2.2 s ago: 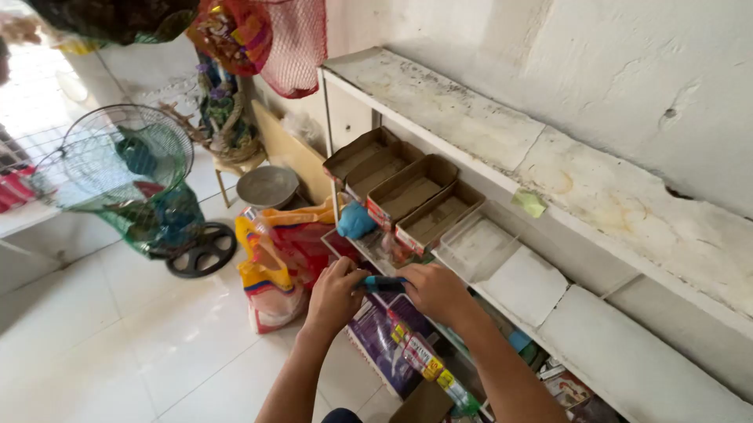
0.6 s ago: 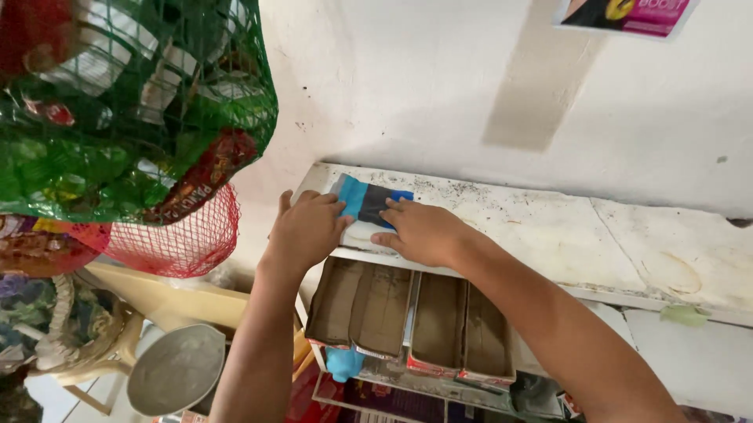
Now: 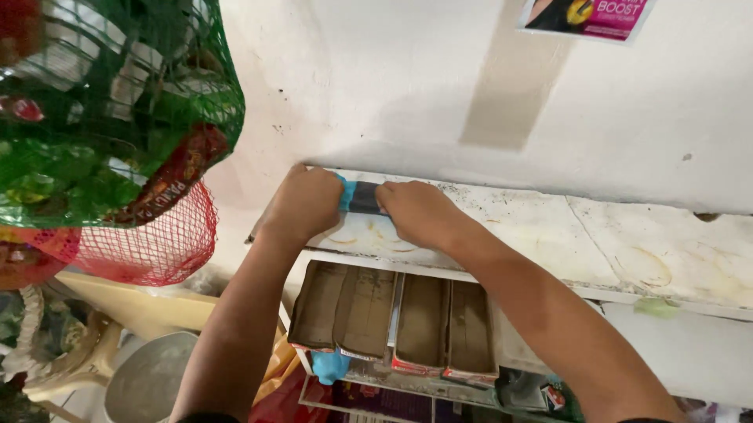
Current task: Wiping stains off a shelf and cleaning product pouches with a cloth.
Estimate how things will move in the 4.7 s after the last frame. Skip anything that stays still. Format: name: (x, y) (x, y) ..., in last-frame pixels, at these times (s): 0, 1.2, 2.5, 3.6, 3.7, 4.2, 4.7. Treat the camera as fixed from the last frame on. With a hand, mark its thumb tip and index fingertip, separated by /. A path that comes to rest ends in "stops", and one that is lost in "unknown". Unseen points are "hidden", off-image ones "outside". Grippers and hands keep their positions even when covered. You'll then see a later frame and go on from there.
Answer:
blue and dark gray striped cloth: (364, 197) (446, 168) (473, 189) (341, 227) (321, 232) (317, 181) (461, 238)
left hand: (326, 204)/(326, 204) (404, 153)/(409, 147) (467, 216)/(448, 196) (295, 229)/(309, 231) (265, 243)/(278, 246) (300, 204)/(295, 191) (447, 280)/(430, 248)
right hand: (391, 209)/(392, 209) (486, 156)/(490, 160) (482, 214)/(473, 200) (364, 240)/(344, 226) (334, 250)/(323, 242) (324, 198)/(313, 192) (491, 262)/(472, 250)

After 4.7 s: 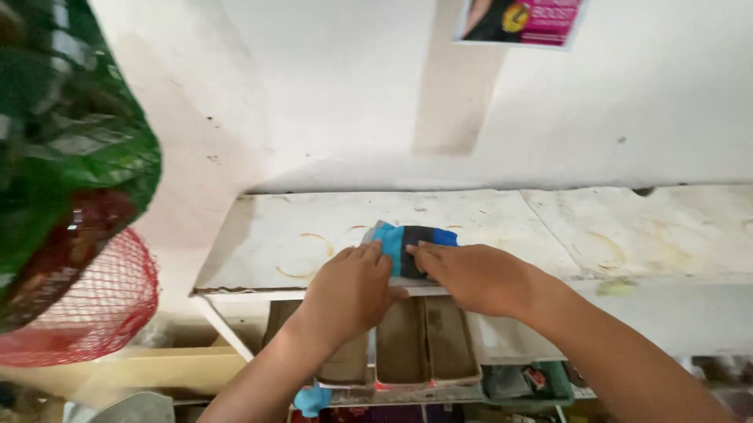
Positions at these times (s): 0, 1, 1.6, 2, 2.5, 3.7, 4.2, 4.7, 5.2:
blue and dark gray striped cloth: (409, 248) (607, 167) (593, 233) (534, 208) (308, 221) (229, 226) (310, 226) (268, 231) (504, 206)
left hand: (402, 293)/(381, 261) (548, 161)/(549, 160) (557, 249)/(558, 237) (488, 229)/(491, 223) (271, 238)/(282, 234) (234, 244)/(213, 222) (331, 251)/(299, 233) (261, 280)/(252, 266) (481, 252)/(461, 223)
right hand: (441, 269)/(422, 258) (649, 136)/(633, 136) (630, 247)/(610, 243) (559, 227)/(543, 215) (332, 243)/(316, 225) (249, 230)/(237, 228) (330, 258)/(334, 233) (268, 270)/(259, 239) (526, 216)/(505, 201)

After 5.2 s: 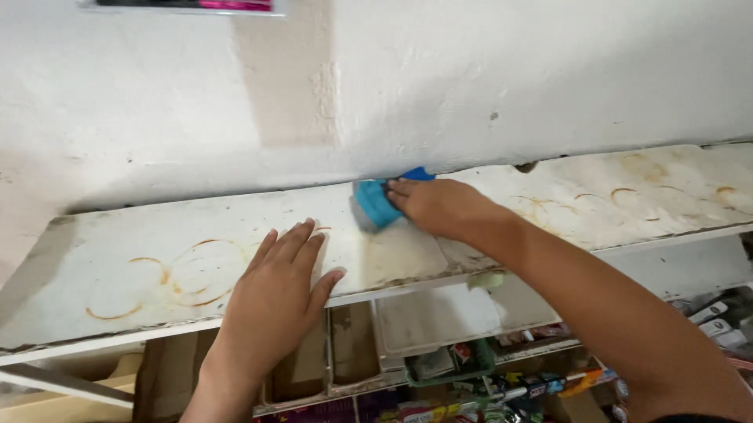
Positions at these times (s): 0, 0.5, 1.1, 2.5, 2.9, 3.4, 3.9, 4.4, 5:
blue and dark gray striped cloth: (388, 199) (579, 178) (579, 173) (705, 135) (635, 177) (708, 178) outside outside outside
left hand: (338, 272)/(318, 236) (522, 257)/(507, 232) (429, 202)/(426, 184) (715, 210)/(697, 192) (710, 208)/(700, 185) (703, 216)/(690, 195) (726, 210)/(717, 189) outside outside
right hand: (411, 209)/(391, 192) (607, 196)/(588, 194) (620, 191)/(595, 185) (722, 146)/(711, 149) (659, 210)/(633, 206) (746, 189)/(731, 176) outside outside outside

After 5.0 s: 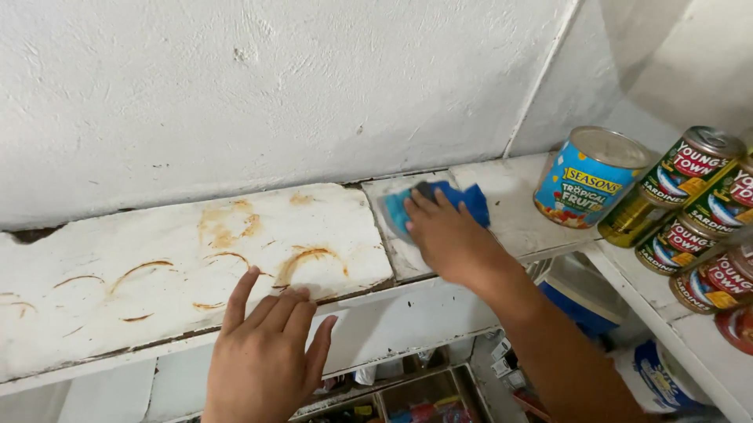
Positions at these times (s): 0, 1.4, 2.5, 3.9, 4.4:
blue and dark gray striped cloth: (433, 206) outside (352, 333) outside outside
left hand: (329, 315)/(310, 305) outside (320, 368)/(321, 346) outside outside
right hand: (413, 233)/(410, 203) outside (367, 374)/(361, 351) outside outside

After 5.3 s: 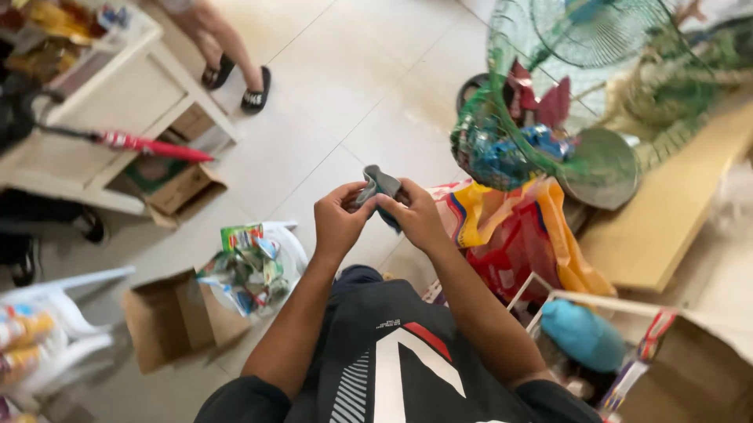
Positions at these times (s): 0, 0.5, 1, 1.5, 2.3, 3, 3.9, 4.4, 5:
blue and dark gray striped cloth: (381, 194) (349, 251) (321, 261) (327, 282) (317, 290) (297, 268) outside outside outside
green Del Monte pineapple chunks pouch: hidden hidden hidden hidden hidden (289, 238) outside outside outside
left hand: (381, 201)/(367, 186) (329, 275)/(320, 253) (204, 265)/(203, 254) (242, 251)/(245, 244) (251, 222)/(252, 216) (265, 244)/(272, 240) outside/(359, 417) outside outside
right hand: (377, 200)/(385, 189) (349, 244)/(347, 233) (324, 245)/(333, 227) (332, 271)/(331, 259) (326, 255)/(324, 276) (304, 249)/(307, 254) outside outside outside

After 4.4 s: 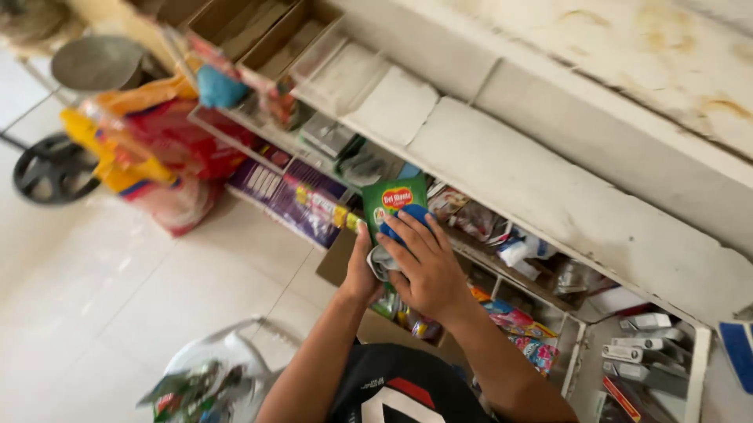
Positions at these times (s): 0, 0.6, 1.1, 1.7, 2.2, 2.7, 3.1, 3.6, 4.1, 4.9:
blue and dark gray striped cloth: (400, 233) (438, 206) (438, 162) (480, 193) (460, 201) (495, 209) (498, 238) (441, 227) (469, 216) (429, 259)
green Del Monte pineapple chunks pouch: (393, 220) (438, 213) (440, 198) (438, 226) (436, 213) (440, 237) (448, 245) (460, 216) (435, 252) (456, 231)
left hand: (353, 221)/(397, 220) (401, 185)/(439, 208) (404, 143)/(457, 177) (422, 183)/(457, 212) (413, 182)/(444, 201) (435, 205)/(449, 224) (444, 222)/(450, 237) (453, 226)/(466, 232) (430, 203)/(460, 247) (439, 175)/(486, 223)
right hand: (386, 263)/(375, 232) (432, 224)/(416, 199) (446, 185)/(448, 138) (480, 216)/(475, 184) (454, 217)/(456, 192) (488, 224)/(488, 201) (490, 249)/(492, 232) (421, 256)/(446, 219) (466, 242)/(476, 210) (421, 275)/(419, 251)

